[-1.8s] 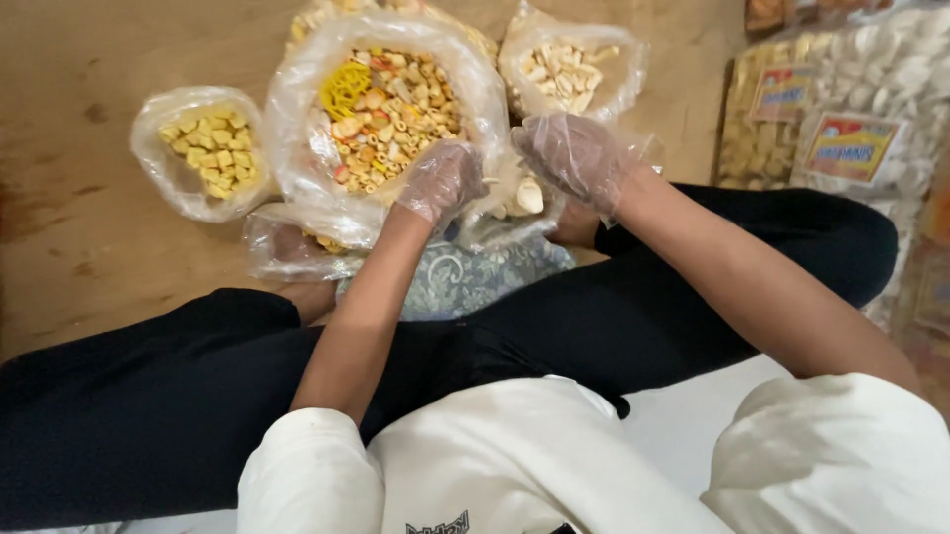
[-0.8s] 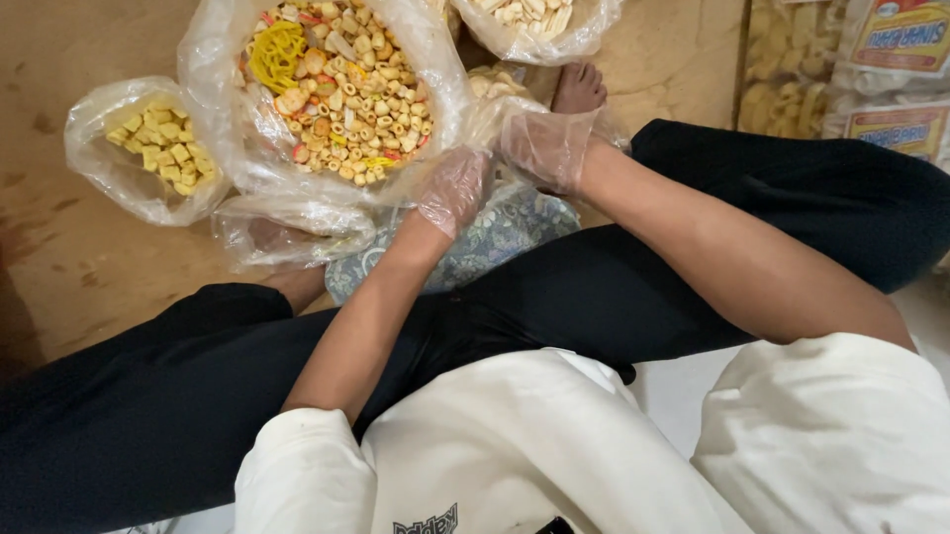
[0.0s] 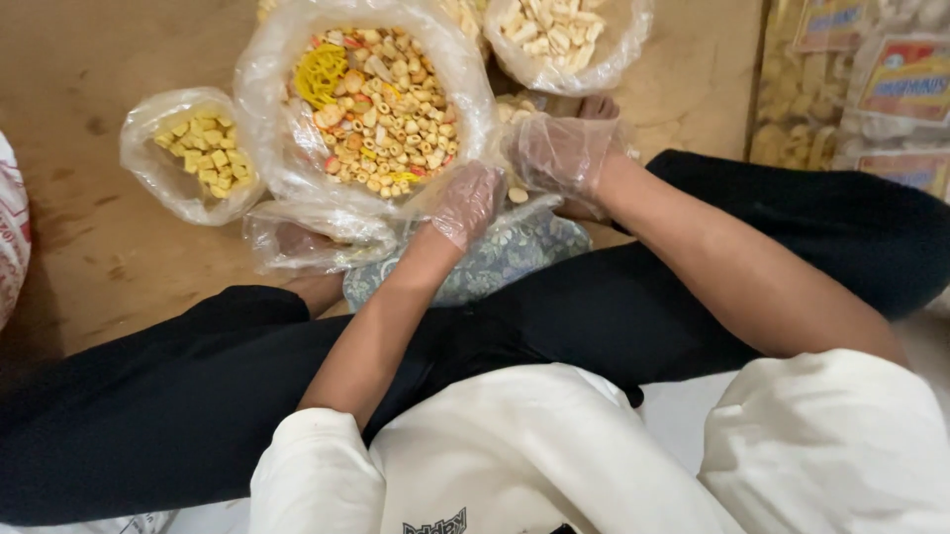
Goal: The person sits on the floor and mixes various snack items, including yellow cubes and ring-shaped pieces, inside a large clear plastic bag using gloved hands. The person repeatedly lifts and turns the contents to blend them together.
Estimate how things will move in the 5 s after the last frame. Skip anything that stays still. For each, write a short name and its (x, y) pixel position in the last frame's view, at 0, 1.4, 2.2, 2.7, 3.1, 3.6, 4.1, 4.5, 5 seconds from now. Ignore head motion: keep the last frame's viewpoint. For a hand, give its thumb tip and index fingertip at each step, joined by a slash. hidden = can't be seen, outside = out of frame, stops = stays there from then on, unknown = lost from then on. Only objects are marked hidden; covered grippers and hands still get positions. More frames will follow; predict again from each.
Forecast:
small clear bag of round white crackers: (515, 166) (464, 291) stops
left hand: (494, 184)/(492, 198) (404, 143)/(406, 150) (403, 143)/(393, 143) (411, 139)/(408, 142) (413, 132)/(412, 132) (475, 133)/(467, 130) (500, 127)/(498, 110) (421, 135)/(423, 125) (385, 174)/(380, 171)
right hand: (539, 118)/(543, 116) (427, 95)/(420, 76) (448, 79)/(439, 71) (441, 52)/(439, 48) (437, 61)/(444, 59) (503, 88)/(513, 77) (545, 108)/(553, 96) (473, 95)/(483, 75) (433, 128)/(446, 138)

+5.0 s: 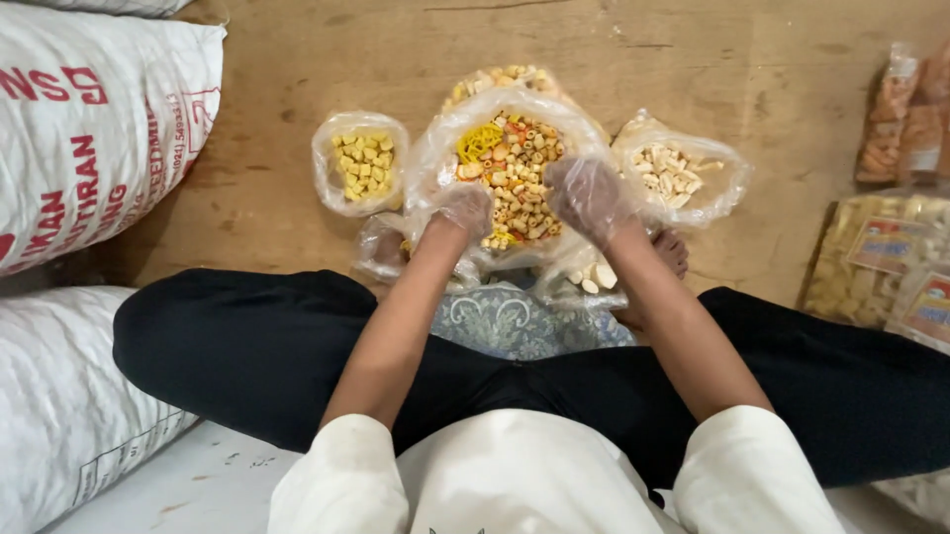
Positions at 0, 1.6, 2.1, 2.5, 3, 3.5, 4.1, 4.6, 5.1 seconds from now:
large clear plastic bag of mixed snacks: (508, 175) (528, 170) (525, 167) (525, 167) (525, 179) (527, 180) (522, 177) stops
left hand: (485, 222)/(479, 219) (484, 210)/(480, 206) (488, 185)/(488, 186) (507, 215)/(498, 214) (497, 198)/(510, 193) (507, 199)/(523, 184) (508, 211)/(503, 223) (507, 211)/(506, 222) (504, 211)/(506, 214)
right hand: (551, 195)/(559, 205) (619, 177)/(619, 165) (580, 166)/(577, 166) (540, 210)/(548, 198) (564, 243)/(556, 227) (541, 233)/(528, 237) (534, 244)/(528, 253) (548, 213)/(554, 215) (561, 195)/(559, 195)

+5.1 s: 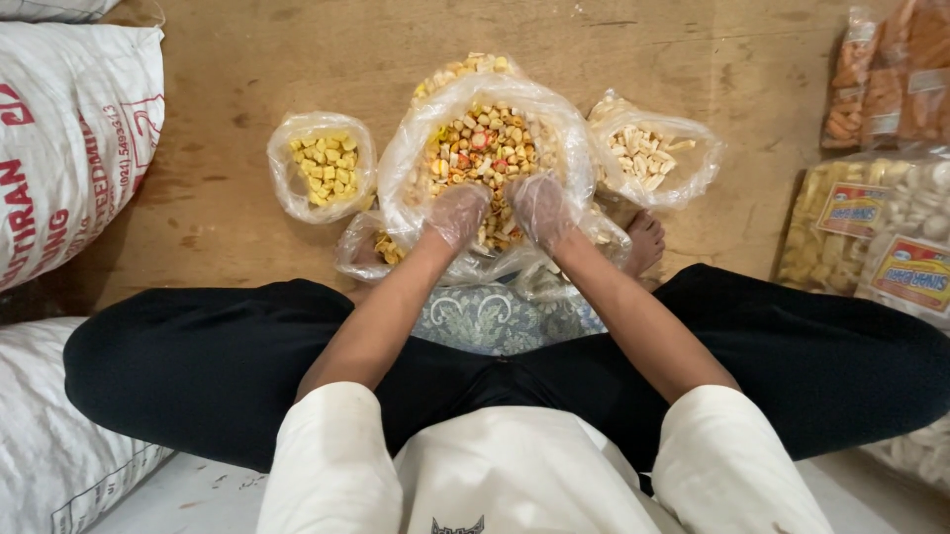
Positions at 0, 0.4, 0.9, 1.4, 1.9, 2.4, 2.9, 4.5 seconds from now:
left hand: (476, 206)/(478, 208) (490, 191)/(492, 190) (519, 208)/(517, 196) (585, 209)/(587, 196) (518, 201)/(519, 191) (463, 201)/(465, 200) (477, 224)/(473, 226) (485, 208)/(481, 205)
right hand: (533, 186)/(531, 186) (532, 149)/(544, 156) (598, 130)/(603, 142) (663, 143)/(668, 152) (594, 173)/(606, 176) (518, 212)/(518, 202) (530, 224)/(538, 233) (558, 155)/(551, 163)

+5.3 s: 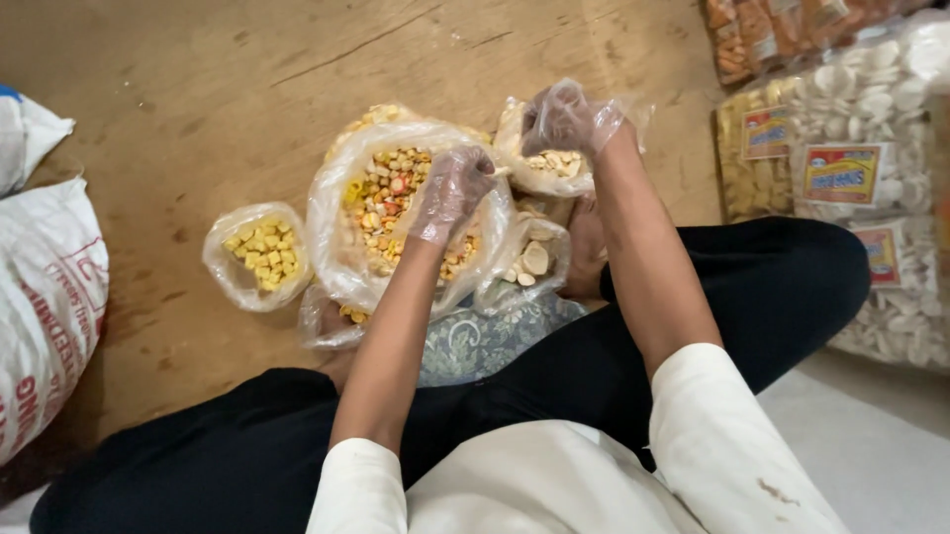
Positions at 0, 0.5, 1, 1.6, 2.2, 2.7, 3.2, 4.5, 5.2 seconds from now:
left hand: (494, 184)/(490, 175) (510, 151)/(519, 142) (466, 170)/(470, 165) (416, 186)/(420, 187) (422, 199)/(429, 204) (423, 197)/(424, 202) (427, 198)/(421, 193) (423, 181)/(428, 178) (492, 169)/(485, 163)
right hand: (519, 124)/(521, 121) (536, 127)/(538, 117) (510, 134)/(509, 136) (467, 181)/(460, 180) (460, 181)/(451, 181) (454, 185)/(447, 183) (450, 180)/(446, 177) (446, 175)/(451, 171) (510, 152)/(511, 147)

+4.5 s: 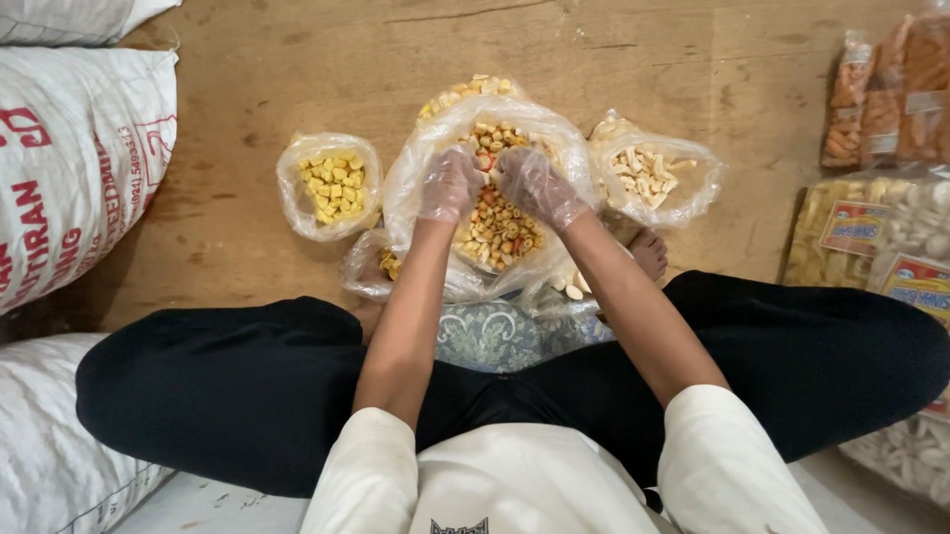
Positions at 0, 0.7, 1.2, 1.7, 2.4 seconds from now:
left hand: (479, 185)/(485, 183) (553, 201)/(548, 192) (610, 218)/(611, 205) (517, 197)/(517, 183) (443, 201)/(446, 200)
right hand: (502, 185)/(508, 183) (579, 194)/(580, 188) (640, 211)/(647, 212) (581, 198)/(585, 190) (480, 213)/(470, 199)

